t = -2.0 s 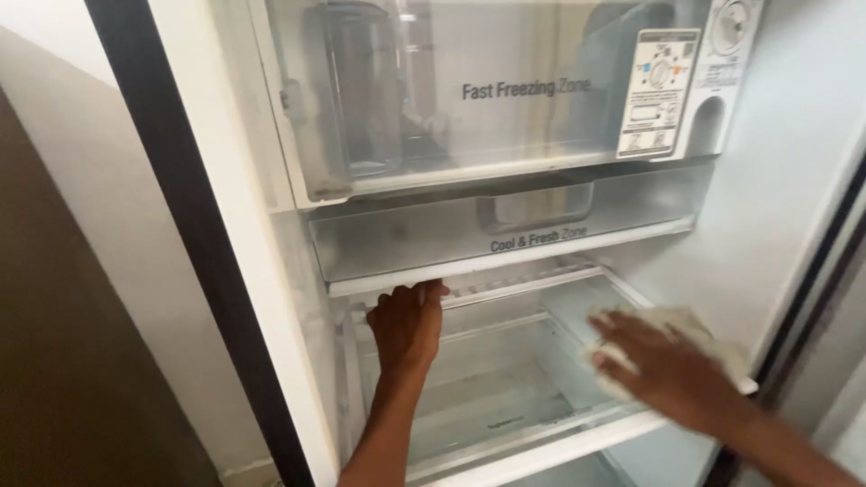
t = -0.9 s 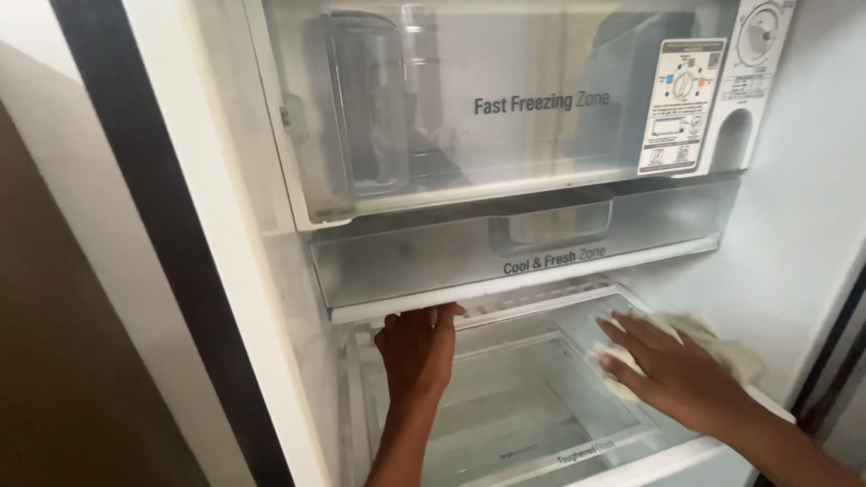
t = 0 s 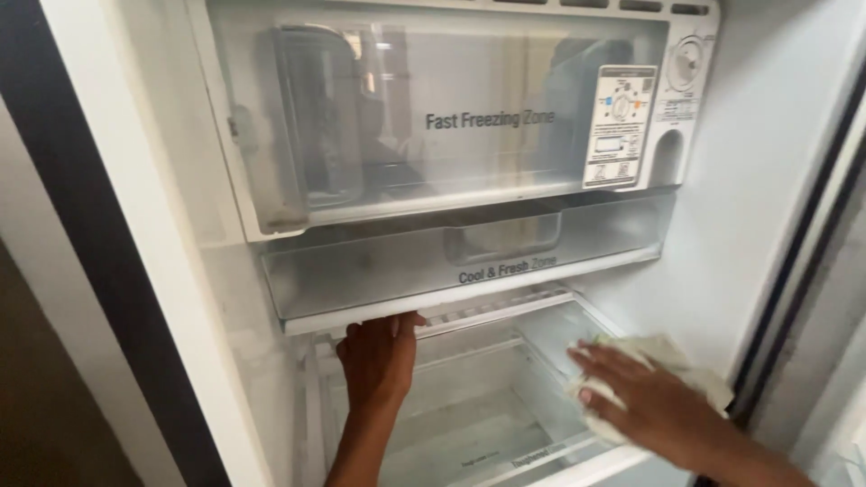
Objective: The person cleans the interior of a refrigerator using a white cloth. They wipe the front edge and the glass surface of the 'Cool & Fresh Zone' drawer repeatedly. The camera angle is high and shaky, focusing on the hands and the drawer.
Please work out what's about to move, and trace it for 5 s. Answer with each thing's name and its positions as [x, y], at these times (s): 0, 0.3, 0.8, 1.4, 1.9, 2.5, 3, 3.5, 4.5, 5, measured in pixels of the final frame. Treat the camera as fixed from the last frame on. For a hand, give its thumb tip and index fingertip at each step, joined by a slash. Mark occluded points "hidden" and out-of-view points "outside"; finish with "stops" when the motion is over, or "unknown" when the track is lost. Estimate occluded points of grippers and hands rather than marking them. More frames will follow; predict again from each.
white cloth: [649, 386] [598, 358] [542, 413] [557, 352] [522, 433] [559, 355] [496, 414] [606, 364] [597, 399] [531, 347]
left hand: [412, 320]/[414, 326] [417, 317]/[400, 319] [412, 322]/[402, 331] [424, 318]/[410, 338] [402, 331]/[405, 327] [418, 317]/[385, 301] [416, 311]/[399, 323] [426, 316]/[397, 303] [404, 317]/[388, 314] [416, 317]/[390, 302]
right hand: [585, 398]/[571, 349] [531, 364]/[540, 325] [478, 473]/[463, 401] [492, 346]/[518, 307] [467, 468]/[468, 400] [493, 346]/[533, 309] [465, 473]/[492, 430] [549, 350]/[572, 317] [542, 397]/[550, 348] [457, 347]/[489, 307]

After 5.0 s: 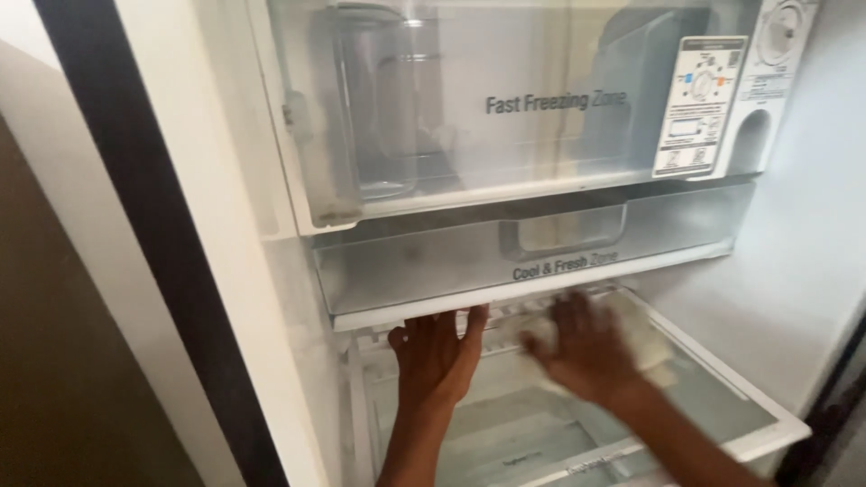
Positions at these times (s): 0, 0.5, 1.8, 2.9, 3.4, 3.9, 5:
white cloth: [602, 344] hidden [696, 396] [675, 378] [556, 350] [679, 397] [649, 391]
left hand: [483, 311]/[451, 293] [478, 313]/[459, 303] [478, 318]/[456, 306] [486, 316]/[463, 314] [487, 319]/[458, 303] [486, 316]/[462, 316] [464, 311]/[445, 312]

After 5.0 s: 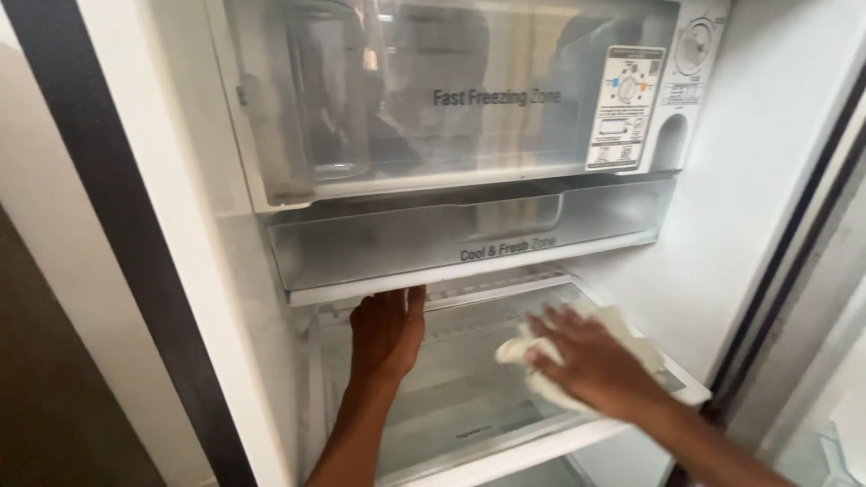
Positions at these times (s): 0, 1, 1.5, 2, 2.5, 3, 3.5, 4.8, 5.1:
white cloth: [585, 356] [607, 388] [606, 345] [588, 317] [610, 377] [566, 325] [538, 391] [550, 326] [550, 353]
left hand: [422, 286]/[406, 288] [438, 288]/[422, 292] [442, 289]/[426, 307] [446, 287]/[425, 304] [440, 293]/[423, 313] [451, 294]/[425, 307] [429, 290]/[419, 323] [442, 292]/[415, 306] [433, 292]/[415, 316]
right hand: [529, 360]/[529, 318] [545, 393]/[549, 334] [550, 347]/[554, 303] [536, 317]/[547, 279] [555, 377]/[558, 325] [504, 319]/[527, 277] [487, 397]/[485, 345] [495, 320]/[517, 280] [492, 354]/[508, 306]

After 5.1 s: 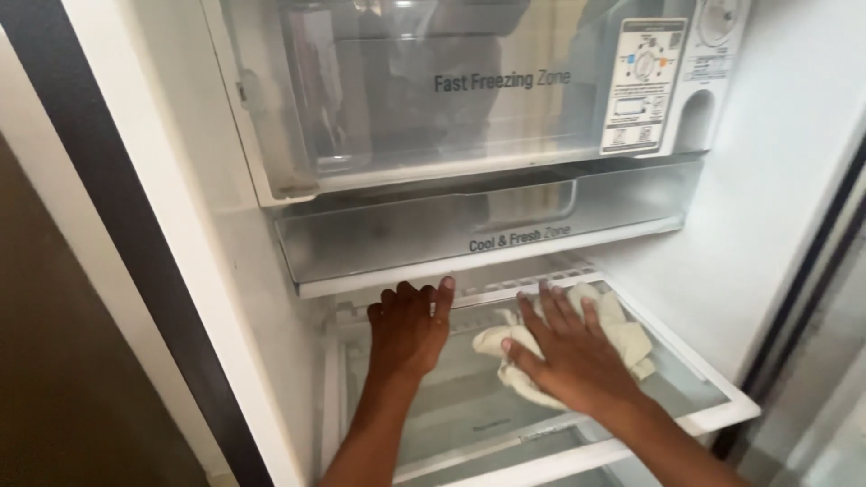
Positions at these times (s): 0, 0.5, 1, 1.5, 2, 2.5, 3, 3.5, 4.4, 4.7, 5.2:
white cloth: [568, 345] [585, 369] [492, 331] [658, 370] [535, 312] [586, 372] [582, 305] [558, 387] [602, 311] [598, 320] [700, 399]
left hand: [447, 284]/[431, 307] [445, 283]/[434, 313] [445, 280]/[433, 302] [432, 294]/[427, 286] [435, 301]/[429, 271] [437, 280]/[430, 283] [463, 276]/[415, 267] [413, 297]/[411, 284] [446, 275]/[409, 281] [446, 275]/[410, 279] [426, 294]/[420, 277]
right hand: [508, 346]/[525, 297] [528, 371]/[532, 315] [437, 347]/[449, 290] [590, 379]/[584, 333] [472, 306]/[503, 261] [546, 422]/[541, 372] [525, 306]/[542, 261] [502, 403]/[499, 342] [551, 306]/[566, 268] [538, 318]/[555, 276] [636, 391]/[628, 340]

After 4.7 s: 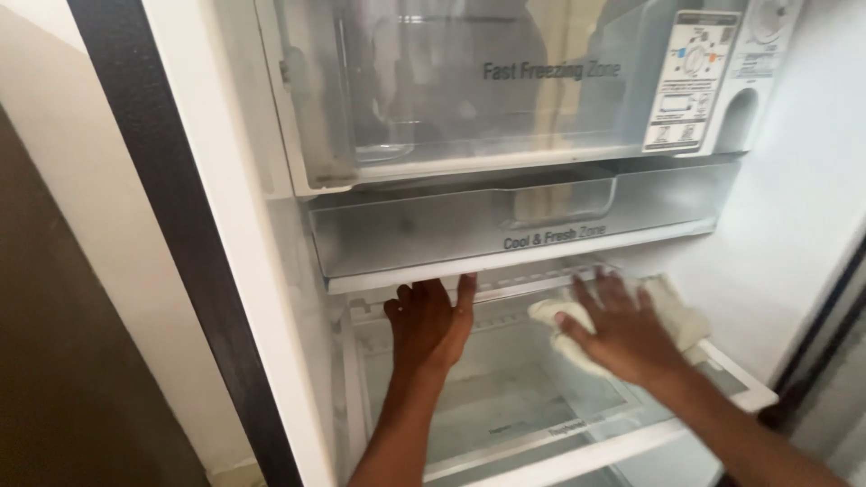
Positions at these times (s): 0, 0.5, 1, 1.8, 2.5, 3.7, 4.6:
white cloth: [624, 326] [738, 412] [653, 338] [617, 404] [553, 343] [568, 327] [617, 323]
left hand: [471, 276]/[430, 279] [447, 294]/[439, 277] [474, 276]/[447, 290] [437, 302]/[435, 277] [458, 282]/[428, 282] [466, 277]/[425, 268] [466, 278]/[427, 272]
right hand: [561, 322]/[578, 279] [672, 402]/[659, 348] [601, 329]/[614, 289] [561, 408]/[548, 356] [482, 342]/[499, 281] [500, 309]/[536, 265] [548, 311]/[575, 263]

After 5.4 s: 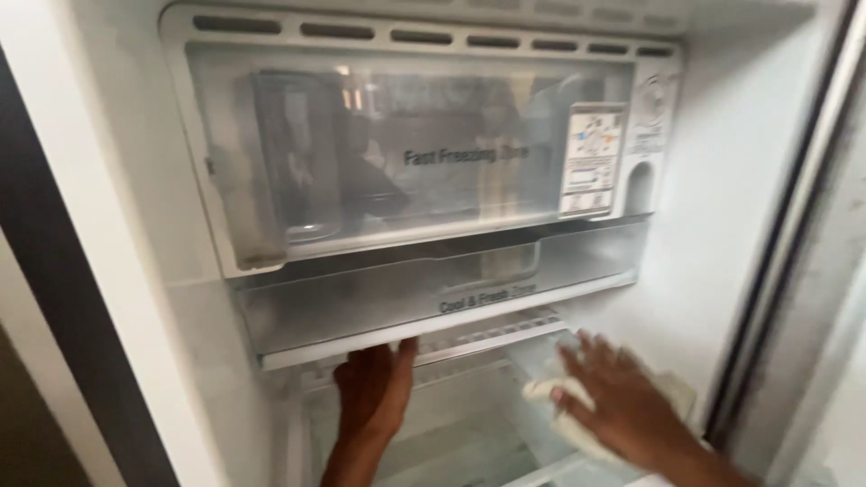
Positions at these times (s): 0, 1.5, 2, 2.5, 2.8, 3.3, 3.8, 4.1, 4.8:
white cloth: [612, 406] [578, 354] [534, 439] [614, 398] [604, 386] [563, 360] [468, 409] [595, 435] [485, 368]
left hand: [409, 337]/[385, 334] [426, 329]/[394, 328] [420, 337]/[389, 334] [427, 332]/[389, 325] [429, 331]/[389, 329] [428, 339]/[396, 328] [390, 336]/[386, 341] [402, 346]/[394, 342] [411, 332]/[379, 325]
right hand: [556, 400]/[559, 351] [518, 350]/[535, 309] [482, 432]/[497, 368] [556, 390]/[565, 347] [547, 376]/[559, 338] [496, 351]/[525, 311] [402, 462]/[411, 399] [530, 452]/[518, 397] [415, 376]/[443, 323]

